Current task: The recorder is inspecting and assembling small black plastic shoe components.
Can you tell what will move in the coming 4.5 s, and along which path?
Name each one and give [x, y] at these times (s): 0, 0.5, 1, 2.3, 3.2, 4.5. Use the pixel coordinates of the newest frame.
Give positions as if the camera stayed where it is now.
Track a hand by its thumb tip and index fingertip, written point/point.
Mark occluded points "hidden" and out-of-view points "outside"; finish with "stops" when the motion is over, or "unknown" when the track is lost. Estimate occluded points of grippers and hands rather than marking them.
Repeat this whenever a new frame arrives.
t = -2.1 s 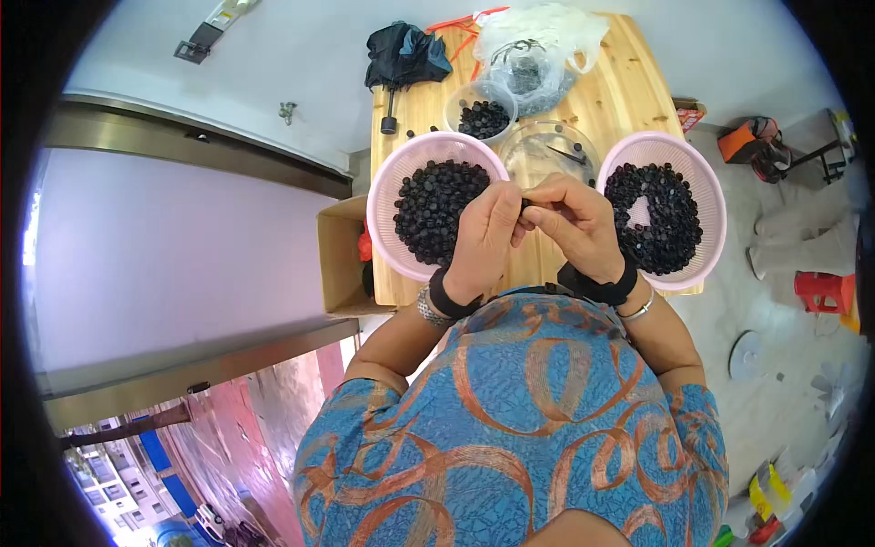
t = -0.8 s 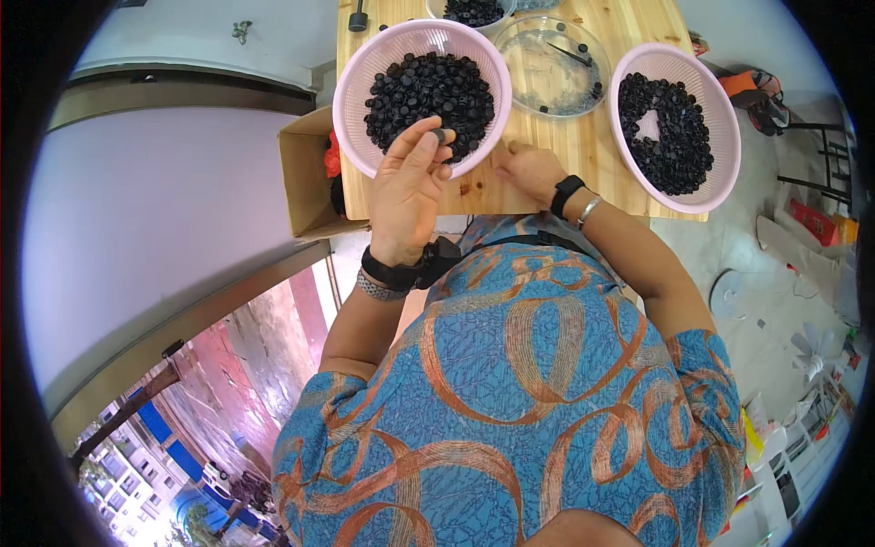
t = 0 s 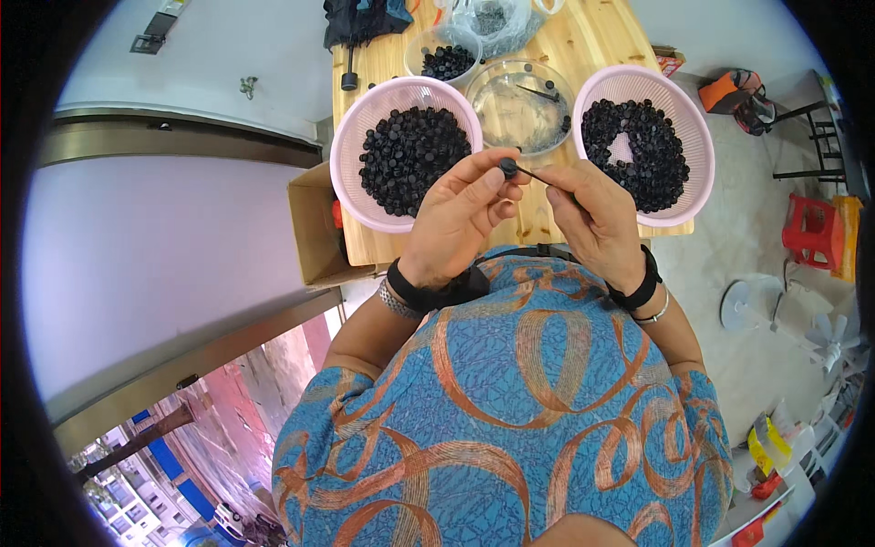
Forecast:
small black round plastic component: [507, 167] [517, 155] [527, 156] [531, 143] stops
small green-handled screwdriver: [539, 178] [551, 174] [552, 160] hidden hidden [551, 122]
left hand: [491, 173]/[509, 153] [524, 174]/[521, 142] [515, 165]/[523, 140] [507, 143]/[533, 135] [522, 153]/[542, 152] [531, 149]/[535, 128]
right hand: [559, 195]/[543, 168] [569, 189]/[551, 160] [585, 181]/[568, 155] [556, 181]/[552, 126] [572, 186]/[543, 138] [566, 130]/[548, 113]

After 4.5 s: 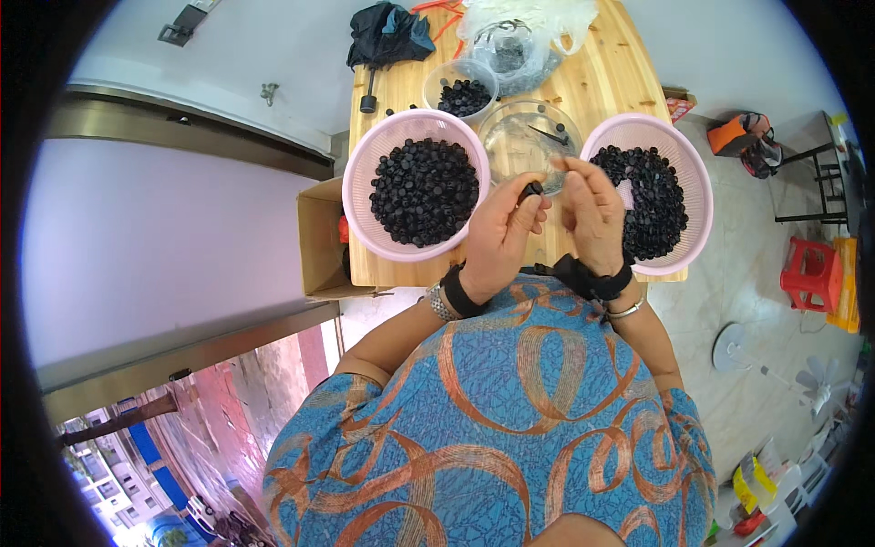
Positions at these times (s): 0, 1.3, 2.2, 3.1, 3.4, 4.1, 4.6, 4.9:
small black round plastic component: [533, 189] [503, 195] [515, 173] [523, 151] [517, 151] [472, 174] [481, 208] [512, 246]
small green-handled screwdriver: [558, 171] hidden hidden hidden hidden [506, 216] [517, 228] hidden
left hand: [535, 198]/[542, 177] [508, 207]/[510, 192] [493, 153]/[527, 184] [504, 133]/[532, 161] [495, 137]/[529, 164] [446, 157]/[470, 194] [462, 181]/[484, 217] [505, 218]/[529, 258]
right hand: [570, 181]/[556, 163] [535, 226]/[519, 198] [545, 212]/[528, 176] [542, 176]/[535, 149] [539, 186]/[526, 154] [520, 227]/[515, 219] [496, 235]/[512, 214] [500, 267]/[528, 237]

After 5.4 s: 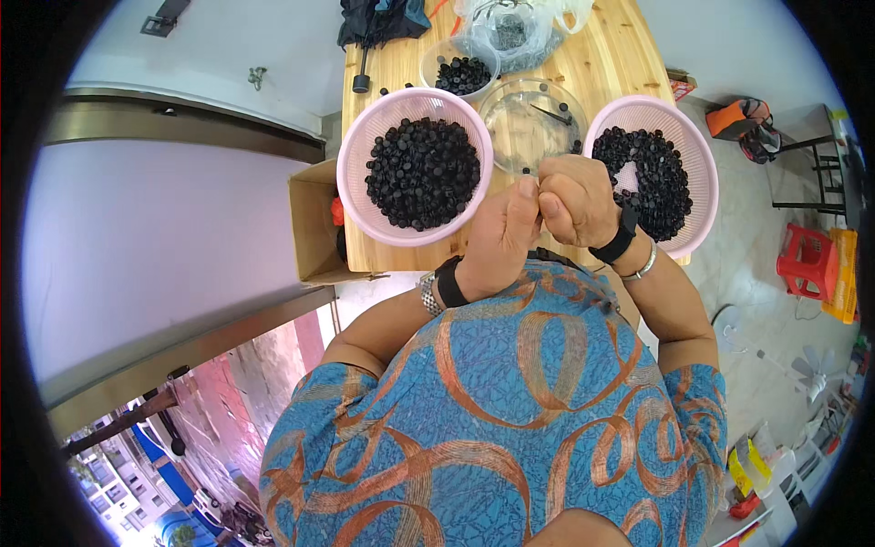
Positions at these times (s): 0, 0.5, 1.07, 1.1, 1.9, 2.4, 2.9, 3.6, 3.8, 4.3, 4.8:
small black round plastic component: [534, 222] [547, 212] [562, 179] [560, 175] [553, 177] [549, 179] [510, 174] [469, 169] [466, 172] [499, 202] [534, 211]
small green-handled screwdriver: [511, 242] [511, 242] [511, 242] [511, 242] [511, 242] [511, 242] [511, 242] [511, 242] [516, 248] [534, 210] [617, 232]
left hand: [523, 182]/[541, 224] [534, 180]/[547, 227] [528, 178]/[539, 189] [537, 182]/[539, 183] [566, 197]/[550, 194] [524, 148]/[550, 188] [547, 193]/[549, 207] [456, 165]/[491, 166] [453, 172]/[481, 167] [489, 199]/[500, 193] [526, 211]/[541, 210]
right hand: [534, 199]/[553, 198] [535, 226]/[564, 208] [567, 162]/[565, 190] [566, 158]/[558, 186] [570, 169]/[557, 196] [535, 202]/[558, 169] [556, 212]/[551, 187] [524, 225]/[533, 217] [509, 244]/[526, 227] [545, 216]/[541, 208] [566, 237]/[559, 214]

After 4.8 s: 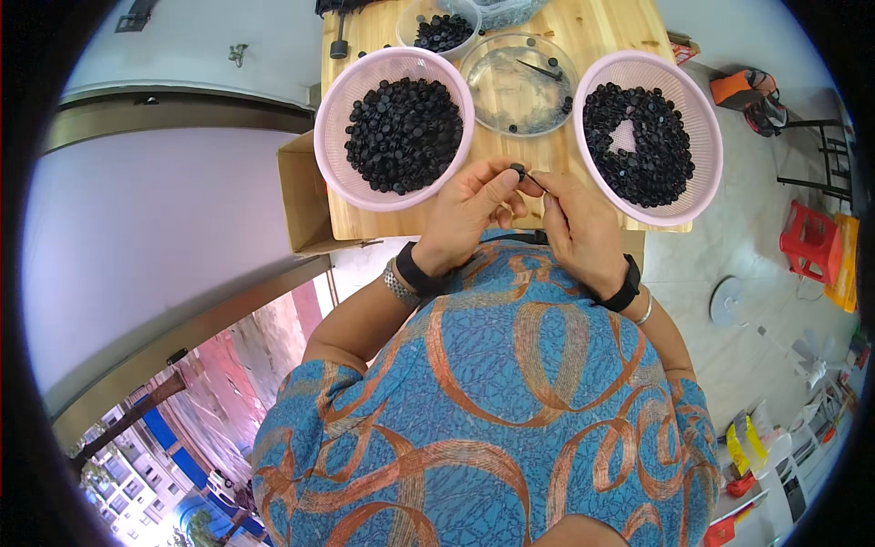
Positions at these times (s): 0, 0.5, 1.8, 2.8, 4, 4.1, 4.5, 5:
small black round plastic component: [517, 171] [527, 171] [518, 148] [533, 125] [519, 133] stops
small green-handled screwdriver: [540, 186] [541, 181] hidden hidden hidden hidden [530, 154] hidden
left hand: [508, 171]/[526, 170] [520, 170]/[538, 188] [522, 157]/[537, 167] [523, 111]/[533, 129] [493, 120]/[519, 162] [501, 119]/[524, 165] [491, 125]/[521, 161] [492, 122]/[525, 157]
right hand: [552, 199]/[544, 174] [555, 205]/[549, 180] [537, 188]/[534, 156] [540, 140]/[535, 124] [549, 163]/[542, 151] [548, 170]/[541, 155] stops

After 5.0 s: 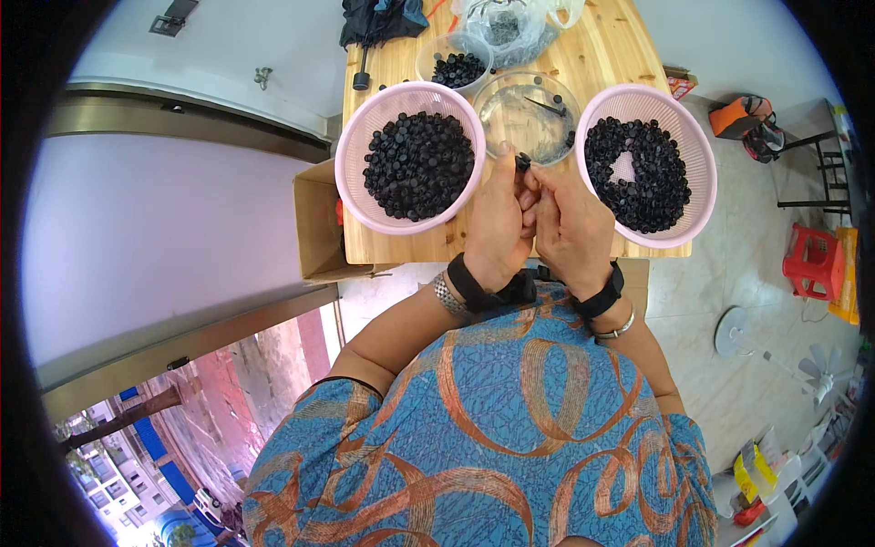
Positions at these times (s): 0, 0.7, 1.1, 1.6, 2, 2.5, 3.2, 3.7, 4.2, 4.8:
small black round plastic component: [522, 161] [503, 148] [504, 150] [510, 153] [518, 148] [522, 146] [526, 149] [524, 137] stops
small green-handled screwdriver: hidden hidden hidden hidden hidden hidden hidden [538, 104] [562, 88] [519, 168]
left hand: [500, 150]/[528, 181] [493, 140]/[510, 153] [489, 139]/[508, 168] [487, 138]/[516, 167] [495, 133]/[524, 162] [512, 131]/[527, 164] [524, 136]/[530, 164] [499, 122]/[534, 162] [509, 119]/[535, 156] [507, 122]/[537, 145]
right hand: [545, 194]/[539, 176] [522, 172]/[517, 156] [528, 166]/[522, 155] [539, 179]/[530, 163] [545, 176]/[538, 159] [556, 175]/[543, 151] [557, 184]/[544, 158] [557, 173]/[547, 146] [557, 172]/[550, 142] [549, 170]/[546, 137]

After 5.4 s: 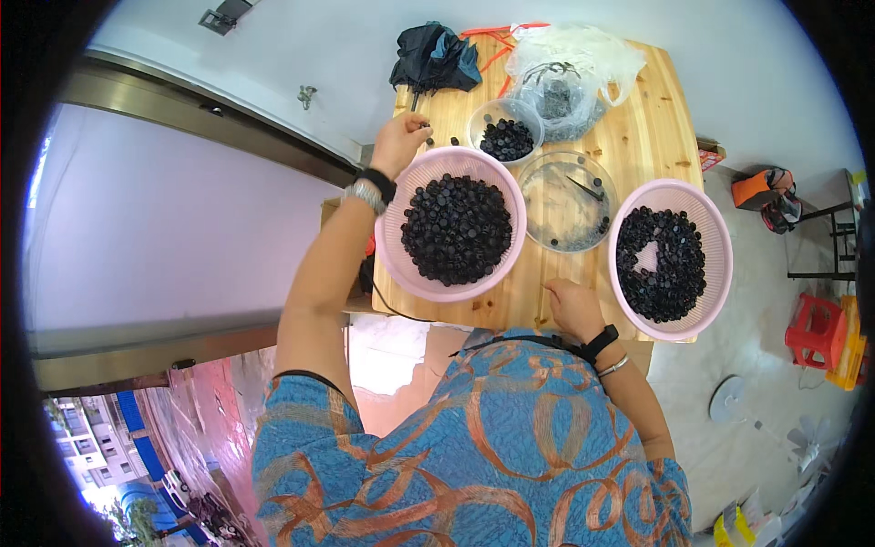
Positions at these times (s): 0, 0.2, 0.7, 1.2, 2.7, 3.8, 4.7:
small black round plastic component: hidden hidden hidden hidden [561, 219] [558, 336] [529, 378]
left hand: [428, 130]/[424, 125] [441, 129]/[446, 120] [463, 114]/[468, 110] [498, 132]/[497, 128] [558, 229]/[570, 211] [556, 342]/[562, 329] [529, 386]/[534, 375]
right hand: [555, 294]/[549, 284] [560, 290]/[554, 278] [565, 285]/[562, 272] [579, 310]/[578, 301] [636, 275]/[634, 267] [644, 287]/[645, 283] [670, 263]/[668, 254]

